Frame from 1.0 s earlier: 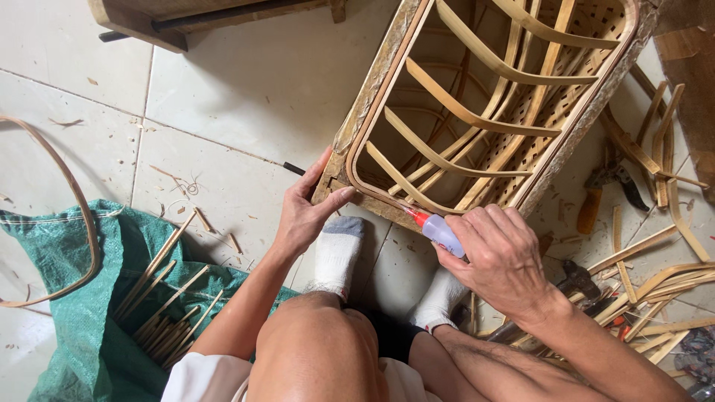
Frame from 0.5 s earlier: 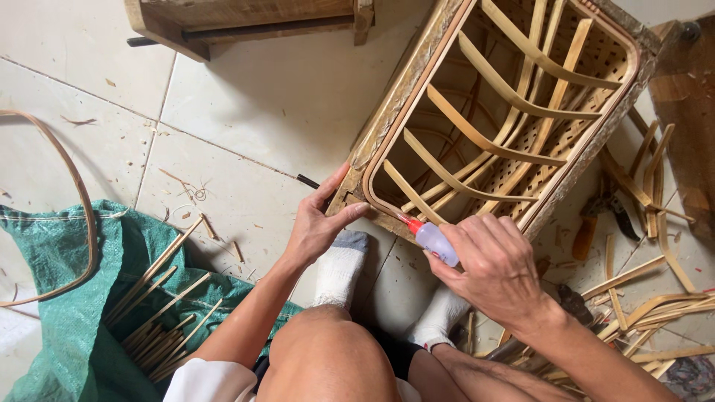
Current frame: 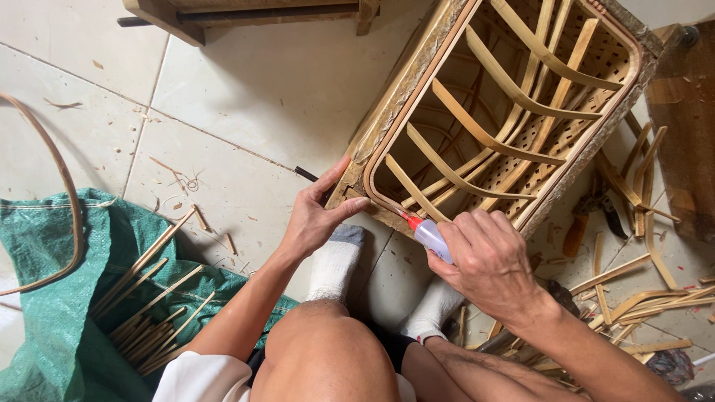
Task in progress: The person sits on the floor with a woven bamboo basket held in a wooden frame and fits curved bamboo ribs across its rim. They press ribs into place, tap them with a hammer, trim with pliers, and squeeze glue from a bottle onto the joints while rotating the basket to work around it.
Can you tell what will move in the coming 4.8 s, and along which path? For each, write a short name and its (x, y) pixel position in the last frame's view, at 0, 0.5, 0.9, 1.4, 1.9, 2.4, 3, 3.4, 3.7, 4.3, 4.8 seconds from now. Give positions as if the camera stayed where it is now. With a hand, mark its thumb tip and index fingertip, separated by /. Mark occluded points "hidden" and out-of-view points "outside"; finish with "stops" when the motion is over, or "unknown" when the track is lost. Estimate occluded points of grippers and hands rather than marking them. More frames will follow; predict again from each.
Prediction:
small glue bottle with red nozzle: (430, 237) (457, 136) (417, 126) (446, 91) (456, 65) (500, 3) outside outside outside outside (584, 5)
ribbed bamboo basket in wooden frame: (499, 115) (500, 119) (497, 117) (494, 128) (495, 121) (485, 125) (481, 126) (482, 129) (485, 123) (483, 124) (474, 127)
left hand: (366, 204)/(349, 157) (349, 162)/(356, 149) (344, 162)/(353, 151) (339, 166)/(349, 153) (337, 168)/(346, 157) (336, 170)/(345, 158) (334, 173)/(343, 160) (331, 175)/(340, 161) stops
right hand: (434, 252)/(445, 228) (473, 140)/(464, 112) (432, 116)/(415, 103) (457, 76)/(452, 65) (477, 49)/(463, 42) outside outside outside outside outside (574, 32)/outside

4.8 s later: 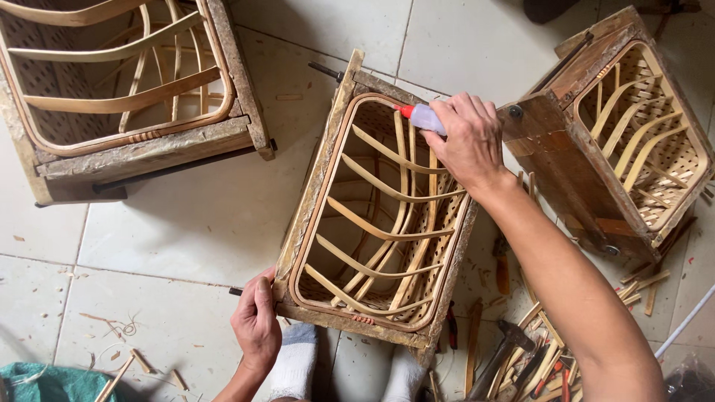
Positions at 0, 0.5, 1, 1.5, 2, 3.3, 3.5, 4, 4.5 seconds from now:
small glue bottle with red nozzle: (425, 117) (423, 110) (442, 125) (442, 124) (462, 138) (476, 261) (468, 231) (473, 216) (466, 245)
ribbed bamboo basket in wooden frame: (380, 212) (380, 212) (379, 210) (379, 213) (377, 212) (362, 218) (364, 218) (370, 219) (371, 215)
left hand: (264, 284)/(275, 271) (267, 285)/(276, 272) (262, 286)/(270, 273) (260, 287)/(267, 275) (259, 287)/(265, 275) (292, 318)/(282, 297) (294, 315)/(285, 296) (299, 318)/(288, 294) (300, 317)/(289, 296)
right hand: (426, 134)/(433, 108) (433, 118)/(437, 106) (447, 135)/(453, 120) (445, 131)/(453, 117) (467, 146)/(474, 135) (482, 263)/(466, 256) (475, 234)/(462, 236) (478, 215)/(464, 222) (471, 245)/(459, 249)

